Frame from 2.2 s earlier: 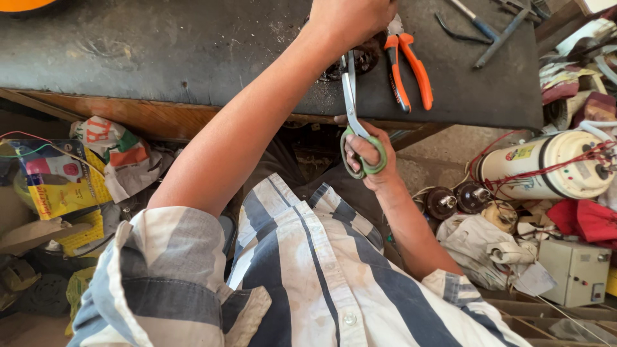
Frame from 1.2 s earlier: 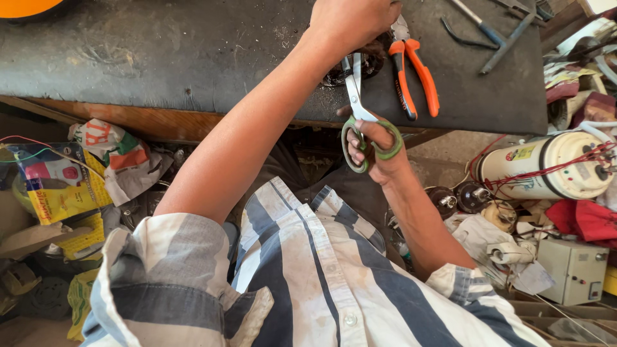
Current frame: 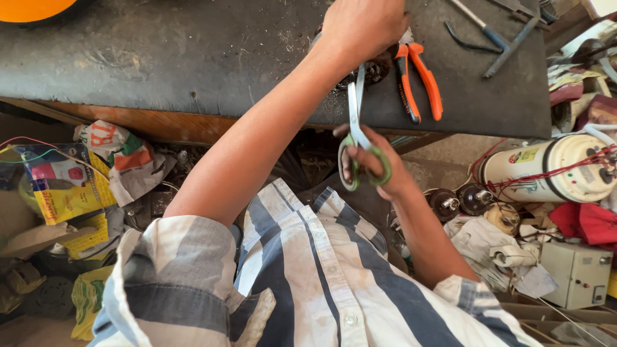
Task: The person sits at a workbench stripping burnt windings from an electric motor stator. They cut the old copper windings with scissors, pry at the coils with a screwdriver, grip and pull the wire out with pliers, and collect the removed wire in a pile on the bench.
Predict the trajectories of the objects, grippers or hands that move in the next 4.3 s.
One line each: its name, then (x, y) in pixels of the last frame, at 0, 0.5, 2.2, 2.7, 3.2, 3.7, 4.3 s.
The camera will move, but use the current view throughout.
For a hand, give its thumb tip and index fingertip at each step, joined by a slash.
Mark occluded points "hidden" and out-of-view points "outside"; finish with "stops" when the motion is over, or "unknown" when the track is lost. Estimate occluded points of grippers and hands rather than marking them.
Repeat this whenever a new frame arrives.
green-handled scissors: (355, 123) (472, 121) (453, 61) (453, 61) (453, 61) (457, 73) (409, 150)
right hand: (351, 149)/(338, 137) (440, 162)/(464, 127) (365, 85)/(377, 70) (364, 76)/(371, 61) (381, 72)/(384, 60) (456, 110)/(474, 74) (425, 199)/(416, 154)

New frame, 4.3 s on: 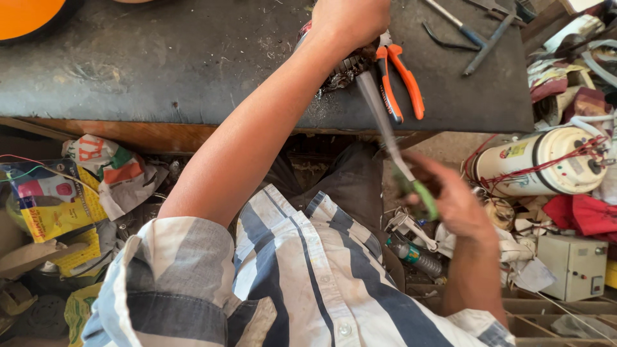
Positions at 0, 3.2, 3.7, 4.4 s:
green-handled scissors: (393, 149) (370, 156) (365, 151) (363, 148)
left hand: (372, 26)/(370, 31) (373, 8)/(366, 11) (374, 10)/(371, 13) (373, 13)/(371, 12)
right hand: (412, 198)/(402, 153) (378, 204)/(373, 160) (388, 184)/(365, 155) (388, 177)/(363, 151)

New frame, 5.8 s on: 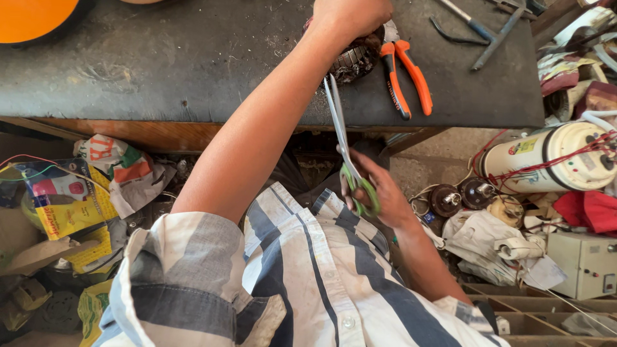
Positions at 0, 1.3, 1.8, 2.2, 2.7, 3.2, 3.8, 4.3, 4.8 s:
green-handled scissors: (344, 149) (355, 140) (352, 121) (350, 118) (420, 139) (447, 65) stops
right hand: (355, 192)/(343, 149) (351, 180)/(356, 139) (373, 150)/(343, 120) (356, 145)/(340, 121) (414, 179)/(426, 126) (392, 79)/(427, 28) (351, 77)/(397, 18) (349, 70)/(396, 20) (353, 67)/(391, 19)

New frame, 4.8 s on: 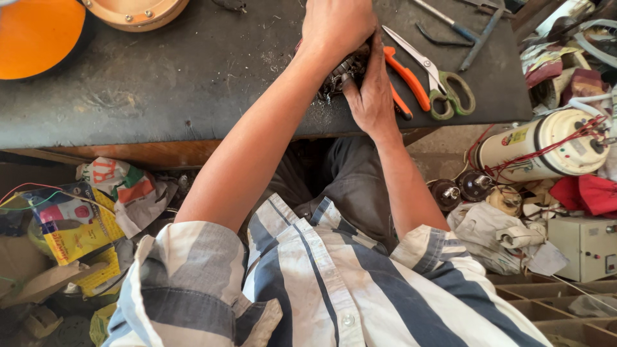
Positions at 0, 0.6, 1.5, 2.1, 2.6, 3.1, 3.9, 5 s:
burnt motor stator: (343, 67) (314, 64) (309, 60) (330, 71) (330, 70) (331, 69) (310, 61) (331, 71)
green and yellow screwdriver: hidden (354, 57) (377, 20) (396, 119) (393, 114) (368, 114) (353, 138) (370, 130)
left hand: (368, 18)/(360, 9) (340, 11)/outside (341, 13)/outside (363, 25)/(348, 5) unknown
right hand: (346, 76)/(380, 29) (356, 80)/(364, 46) (388, 31)/(401, 15) (417, 135)/(430, 127) (409, 128)/(424, 118) (374, 138)/(385, 123) (355, 161)/(356, 145) (387, 158)/(391, 128)

